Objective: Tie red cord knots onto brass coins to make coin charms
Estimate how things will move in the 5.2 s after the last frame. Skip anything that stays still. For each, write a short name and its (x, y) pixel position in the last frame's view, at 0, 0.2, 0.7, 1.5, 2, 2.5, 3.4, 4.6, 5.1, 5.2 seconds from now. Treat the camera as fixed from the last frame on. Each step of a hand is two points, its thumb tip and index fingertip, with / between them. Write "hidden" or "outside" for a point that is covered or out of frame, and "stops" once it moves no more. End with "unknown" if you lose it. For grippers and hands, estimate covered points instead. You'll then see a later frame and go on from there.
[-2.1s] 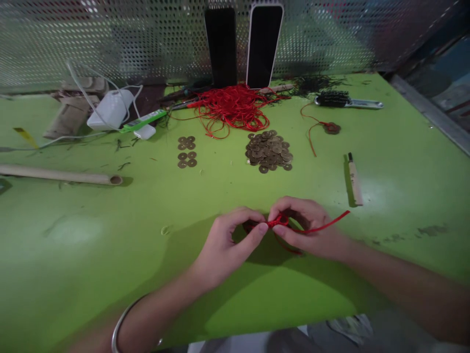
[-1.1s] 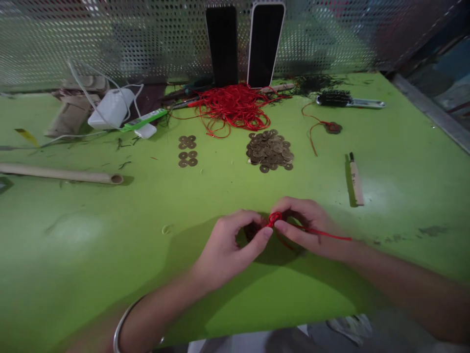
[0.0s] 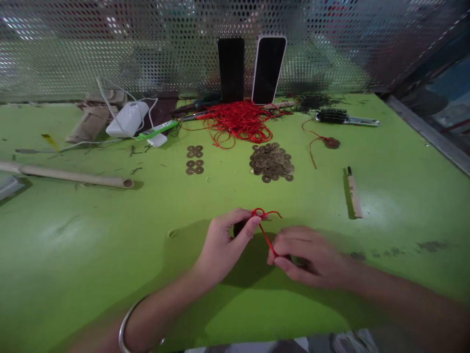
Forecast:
knotted red cord with brass coins: (259, 222) (260, 224) (260, 220) (266, 226) (266, 235) stops
left hand: (261, 219)/(260, 232) (262, 221)/(260, 232) (259, 222)/(265, 224) (267, 233)/(275, 233) (269, 240)/(276, 249) (271, 242)/(278, 251) (270, 239)/(277, 247) (269, 234)/(272, 244) (271, 239)/(277, 247) (270, 238)/(274, 245)
right hand: (275, 260)/(273, 268) (295, 263)/(288, 274) (277, 249)/(260, 249) (284, 236)/(274, 231) (277, 235)/(267, 233) (277, 234)/(273, 232) (275, 231)/(269, 229) (276, 228)/(268, 226) (277, 223)/(272, 224) (277, 223)/(270, 221)

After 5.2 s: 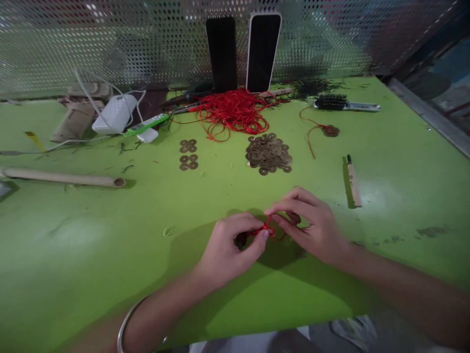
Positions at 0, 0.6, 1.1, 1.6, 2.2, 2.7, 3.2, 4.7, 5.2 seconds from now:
knotted red cord with brass coins: (265, 228) (266, 228) (264, 226) (265, 226) (264, 223) (255, 215) (256, 215) (247, 211) (265, 230)
left hand: (268, 233)/(272, 240) (269, 233)/(273, 238) (269, 230)/(273, 237) (269, 231)/(274, 238) (268, 230)/(269, 237) (260, 219)/(262, 226) (261, 219)/(266, 224) (254, 218)/(262, 215) (273, 241)/(283, 232)
right hand: (274, 218)/(267, 215) (276, 214)/(271, 214) (272, 223)/(268, 222) (273, 220)/(266, 212) (274, 217)/(268, 212) (269, 230)/(269, 233) (275, 232)/(281, 241) (276, 244)/(280, 248) (268, 232)/(270, 227)

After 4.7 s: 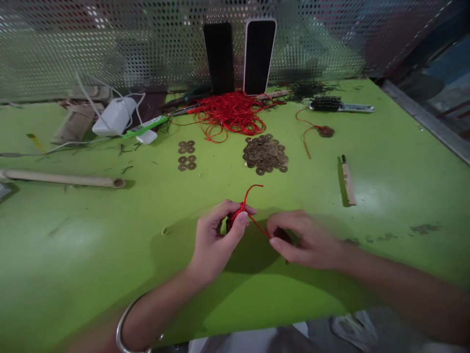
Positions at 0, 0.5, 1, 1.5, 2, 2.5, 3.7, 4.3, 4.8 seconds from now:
knotted red cord with brass coins: (243, 210) (260, 227) (261, 230) (264, 219) (264, 221) (266, 224) (271, 230) (271, 225) (272, 225)
left hand: (250, 216)/(258, 213) (268, 238)/(278, 229) (264, 237)/(277, 236) (262, 228)/(261, 220) (263, 227)/(259, 223) (264, 228)/(270, 223) (264, 239)/(271, 229) (263, 229)/(258, 228) (265, 229)/(262, 224)
right hand: (272, 241)/(275, 246) (263, 229)/(266, 225) (269, 227)/(275, 229) (270, 224)/(267, 224) (270, 221)/(272, 230) (268, 223)/(270, 232) (272, 226)/(277, 240) (274, 225)/(272, 242) (277, 224)/(273, 243)

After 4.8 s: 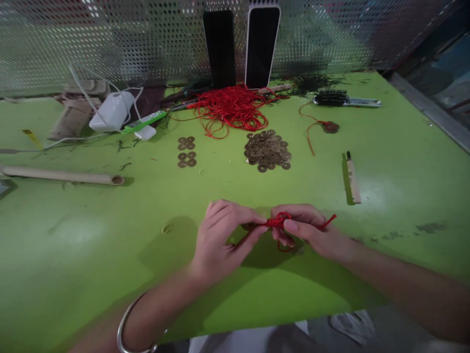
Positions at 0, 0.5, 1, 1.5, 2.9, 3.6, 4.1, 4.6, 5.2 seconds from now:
knotted red cord with brass coins: (274, 223) (278, 223) (270, 230) (263, 227) (246, 209) (250, 216) (247, 218) (253, 232) (256, 231)
left hand: (267, 227)/(264, 222) (264, 226)/(272, 222) (277, 236)/(264, 244) (271, 233)/(271, 254) (252, 213)/(262, 213) (258, 219)/(267, 218) (251, 221)/(257, 227) (255, 233)/(251, 230) (261, 233)/(253, 238)
right hand: (279, 222)/(275, 241) (284, 221)/(275, 240) (273, 230)/(274, 241) (267, 227)/(270, 238) (270, 237)/(255, 240) (266, 233)/(249, 234) (271, 232)/(256, 235) (262, 230)/(256, 235) (263, 228)/(259, 234)

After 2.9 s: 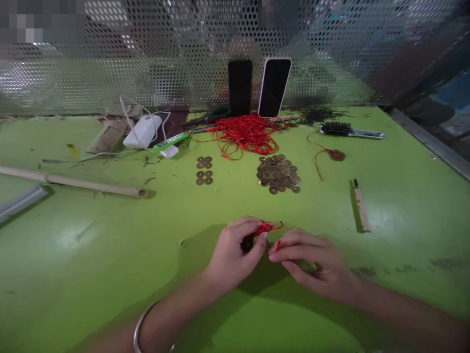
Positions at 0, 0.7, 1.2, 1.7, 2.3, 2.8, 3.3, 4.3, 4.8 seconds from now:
knotted red cord with brass coins: (262, 230) (266, 237) (261, 239) (267, 254) (270, 253) (271, 254) (270, 252) (269, 247) (271, 246)
left hand: (267, 235)/(276, 235) (273, 241)/(281, 241) (265, 242)/(271, 249) (267, 255)/(264, 251) (275, 255)/(267, 259) (278, 259)/(265, 266) (273, 258)/(272, 261) (275, 249)/(279, 258) (277, 249)/(281, 257)
right hand: (285, 260)/(272, 262) (281, 255)/(265, 255) (285, 254)/(271, 257) (276, 252)/(270, 257) (278, 250)/(274, 256) (278, 249)/(275, 256) (278, 245)/(273, 250) (282, 236)/(277, 239) (283, 238)/(276, 238)

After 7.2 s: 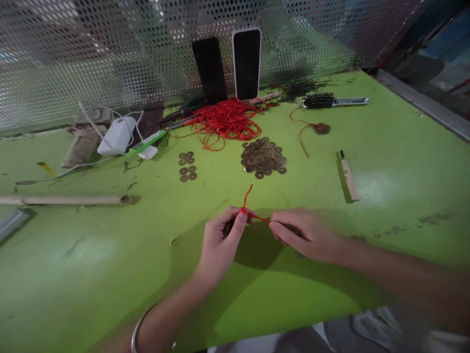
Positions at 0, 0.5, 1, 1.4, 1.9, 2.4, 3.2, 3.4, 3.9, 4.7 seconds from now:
knotted red cord with brass coins: (245, 213) (243, 209) (234, 203) (231, 204) (248, 220) (262, 234) (261, 222) (263, 223) (262, 224) (263, 220)
left hand: (248, 213)/(255, 215) (246, 210)/(254, 214) (236, 206)/(243, 205) (239, 207)/(244, 203) (248, 220)/(261, 223) (266, 237)/(280, 239) (257, 225)/(260, 226) (258, 225)/(258, 222) (260, 231)/(259, 222) (253, 227)/(258, 220)
right hand: (270, 223)/(282, 240) (272, 222)/(293, 239) (276, 226)/(298, 238) (278, 229)/(300, 239) (276, 227)/(272, 230) (263, 234)/(259, 233) (274, 230)/(277, 229) (271, 226)/(270, 226) (266, 222)/(274, 223) (269, 221)/(272, 227)

